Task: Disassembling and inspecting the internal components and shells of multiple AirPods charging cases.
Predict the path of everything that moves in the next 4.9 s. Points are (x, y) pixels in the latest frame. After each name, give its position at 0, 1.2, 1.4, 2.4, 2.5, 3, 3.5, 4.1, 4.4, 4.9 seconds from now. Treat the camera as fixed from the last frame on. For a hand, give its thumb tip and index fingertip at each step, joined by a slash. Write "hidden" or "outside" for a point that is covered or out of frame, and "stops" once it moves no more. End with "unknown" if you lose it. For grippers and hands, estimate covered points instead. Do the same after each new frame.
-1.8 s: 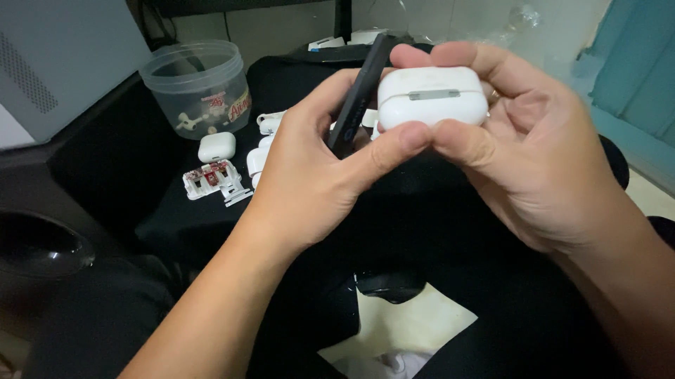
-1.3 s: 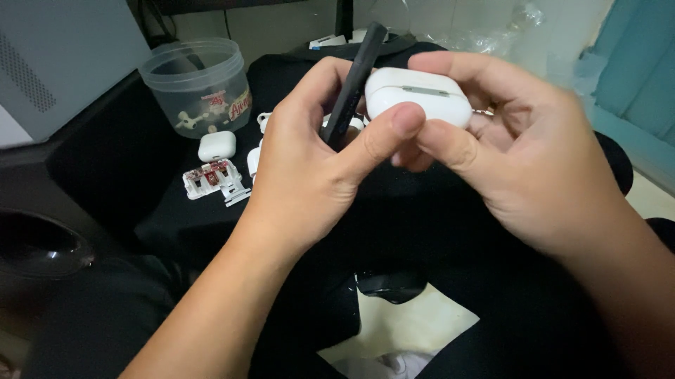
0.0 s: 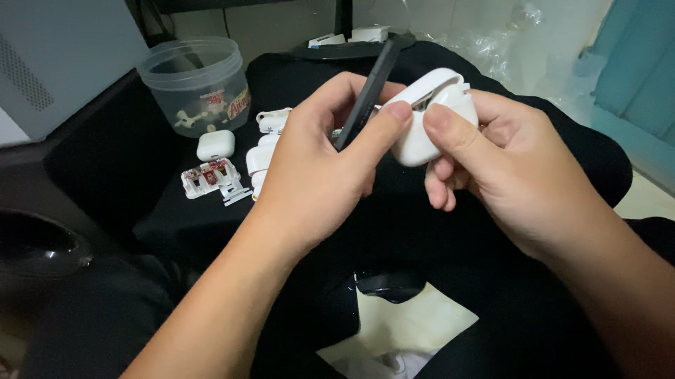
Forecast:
black flat pry tool: (366, 97) (355, 87) (361, 97) (381, 109) (384, 107) (405, 110) (409, 107) (357, 95) (366, 98) (392, 107)
white AirPods case body: (435, 132) (426, 135) (429, 141) (431, 128) (432, 138) (448, 148) (453, 145) (424, 138) (429, 141) (443, 118)
white AirPods lid outer shell: (422, 88) (416, 96) (417, 105) (428, 98) (427, 108) (435, 123) (440, 120) (417, 98) (420, 106) (443, 99)
left hand: (400, 116)/(404, 103) (400, 126)/(401, 85) (403, 139)/(406, 95) (443, 153)/(418, 119) (454, 165)/(414, 124) (478, 173)/(442, 144) (489, 169)/(433, 141) (389, 114)/(393, 111) (401, 126)/(395, 115) (425, 143)/(419, 106)
right hand: (437, 115)/(413, 130) (435, 123)/(407, 129) (433, 125)/(412, 146) (466, 97)/(424, 95) (445, 110)/(428, 106) (486, 110)/(459, 120) (488, 108)/(472, 121) (434, 132)/(419, 94) (429, 135)/(411, 104) (464, 95)/(415, 100)

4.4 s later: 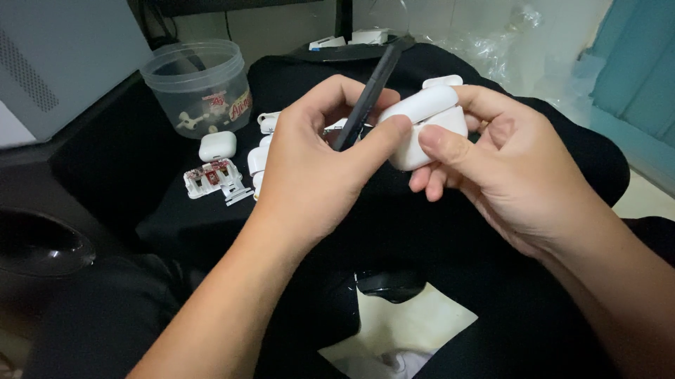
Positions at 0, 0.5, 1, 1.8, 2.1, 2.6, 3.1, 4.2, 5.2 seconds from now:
black flat pry tool: (366, 99) (393, 108) (368, 89) (368, 79) (365, 80) (369, 83) (375, 89) (362, 107) (382, 144)
white AirPods case body: (429, 141) (443, 118) (461, 95) (456, 90) (458, 84) (458, 80) (448, 87) (421, 172) (429, 195)
white AirPods lid outer shell: (420, 106) (443, 99) (456, 72) (449, 64) (452, 57) (451, 55) (442, 64) (407, 137) (422, 155)
white molded inner lid liner: hidden hidden hidden hidden hidden hidden hidden (409, 141) (424, 158)
left hand: (401, 127)/(395, 116) (425, 144)/(420, 107) (431, 117)/(420, 74) (431, 116)/(428, 70) (435, 110)/(422, 65) (429, 103)/(434, 78) (427, 96)/(418, 105) (388, 101)/(404, 134) (397, 164)/(384, 178)
right hand: (429, 136)/(412, 104) (464, 95)/(415, 100) (461, 103)/(464, 51) (459, 109)/(460, 35) (469, 100)/(459, 36) (455, 102)/(459, 34) (469, 85)/(450, 48) (436, 128)/(394, 140) (435, 156)/(401, 177)

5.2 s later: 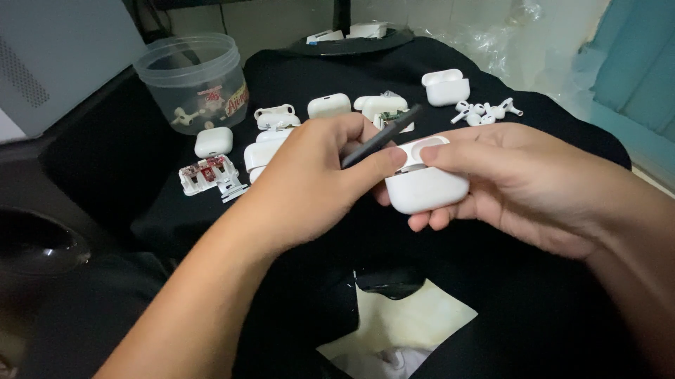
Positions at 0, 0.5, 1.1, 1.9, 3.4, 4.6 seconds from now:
black flat pry tool: (380, 138) (383, 130) (376, 114) (378, 104) (366, 110) hidden
white AirPods case body: (427, 189) (434, 172) (432, 165) (432, 170) (451, 147) (518, 136)
white AirPods lid outer shell: (420, 149) (420, 141) (406, 139) (409, 135) (407, 109) (377, 155)
white molded inner lid liner: (422, 152) (421, 143) (410, 141) (416, 138) (465, 91) (519, 61)
left hand: (395, 158)/(382, 172) (401, 145)/(406, 134) (384, 123)/(397, 144) (392, 115)/(405, 144) (403, 129)/(396, 123) (449, 154)/(447, 110)
right hand: (433, 150)/(399, 172) (440, 132)/(415, 160) (441, 122)/(436, 129) (456, 110)/(459, 116) (489, 122)/(432, 118) (553, 88)/(525, 88)

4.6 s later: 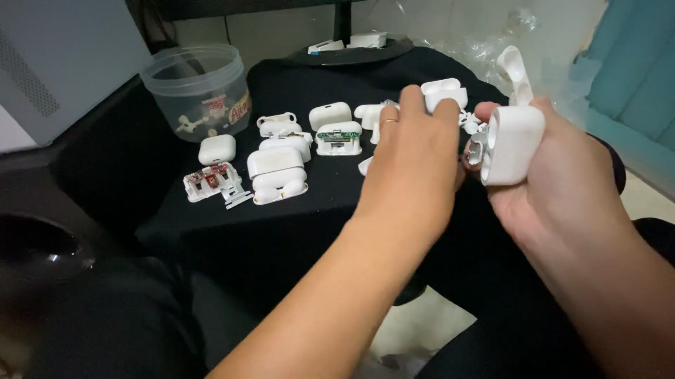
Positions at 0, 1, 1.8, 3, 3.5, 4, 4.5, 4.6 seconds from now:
white AirPods case body: (514, 145) (488, 171) (437, 129) (444, 151) (448, 143) (447, 141) (445, 135) (466, 131)
white molded inner lid liner: (514, 74) (339, 87) (391, 106) (439, 130) (445, 128) (450, 123) (451, 113) (468, 110)
left hand: (447, 162)/(445, 119) (326, 109)/(339, 76) (421, 113)/(413, 114) (419, 129)/(421, 116) (432, 147)/(421, 113) (423, 140)/(428, 110) (421, 121)/(420, 98) (389, 134)/(385, 112)
right hand: (547, 99)/(520, 98) (490, 118)/(474, 117) (432, 129)/(404, 124) (491, 111)/(435, 110) (485, 107)/(426, 103) (444, 134)/(412, 127) (451, 125)/(428, 106) (475, 120)/(459, 94)

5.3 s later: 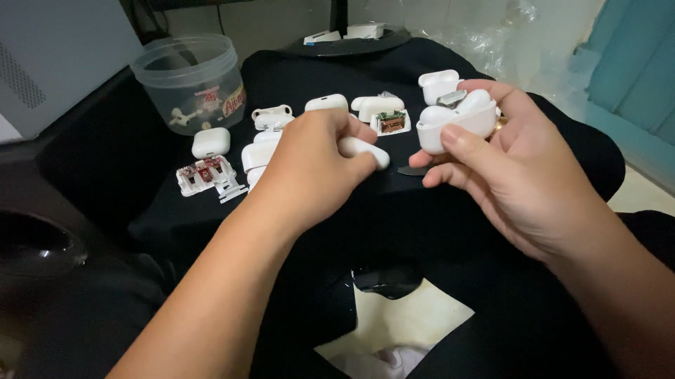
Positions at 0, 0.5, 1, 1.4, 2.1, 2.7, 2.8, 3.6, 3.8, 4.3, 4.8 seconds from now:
white AirPods case body: (457, 127) (439, 135) (437, 141) (434, 148) (468, 104) (442, 110) (438, 112) (448, 105) (457, 91) (456, 92) (435, 147)
white AirPods lid outer shell: (365, 153) (415, 92) (423, 118) (432, 137) (469, 75) (443, 83) (441, 86) (447, 82) (457, 67) (457, 77) (434, 109)
white molded inner lid liner: (457, 107) (441, 117) hidden hidden hidden hidden hidden hidden hidden hidden hidden
left hand: (366, 162)/(367, 144) (414, 113)/(413, 90) (420, 144)/(419, 124) (433, 165)/(418, 147) (438, 122)/(439, 58) (431, 121)/(431, 75) (427, 126)/(431, 81) (431, 108)/(439, 81) (440, 97)/(448, 69) (454, 81)/(446, 91) (413, 103)/(411, 126)
right hand: (454, 134)/(455, 92) (437, 150)/(431, 99) (435, 157)/(426, 97) (433, 126)/(399, 137) (460, 126)/(511, 33) (448, 132)/(431, 75) (442, 142)/(432, 80) (451, 122)/(436, 81) (463, 106)/(445, 63) (474, 86)/(429, 88) (448, 115)/(430, 159)

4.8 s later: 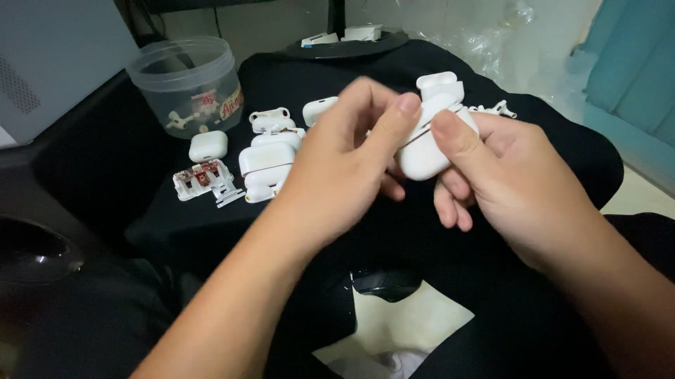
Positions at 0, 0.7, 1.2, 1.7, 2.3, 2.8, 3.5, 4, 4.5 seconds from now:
white AirPods case body: (432, 149) (438, 162) (465, 159) (468, 149) (459, 187) (453, 173) (419, 221) (426, 232) (426, 298)
white AirPods lid outer shell: (430, 113) (421, 130) (436, 145) (442, 145) (440, 171) (419, 167) (393, 232) (397, 243) (403, 230)
left hand: (410, 106)/(408, 129) (415, 135)/(433, 116) (439, 180)/(453, 120) (464, 211)/(462, 131) (429, 162)/(447, 164) (393, 99)/(420, 84) (369, 85)/(429, 110) (414, 81)/(510, 80) (429, 161)/(489, 237)
right hand: (445, 118)/(427, 162) (460, 106)/(414, 165) (466, 99)/(424, 166) (429, 166)/(419, 203) (435, 201)/(396, 193) (432, 139)/(402, 168) (409, 163)/(378, 166) (435, 176)/(364, 125) (416, 167)/(326, 174)

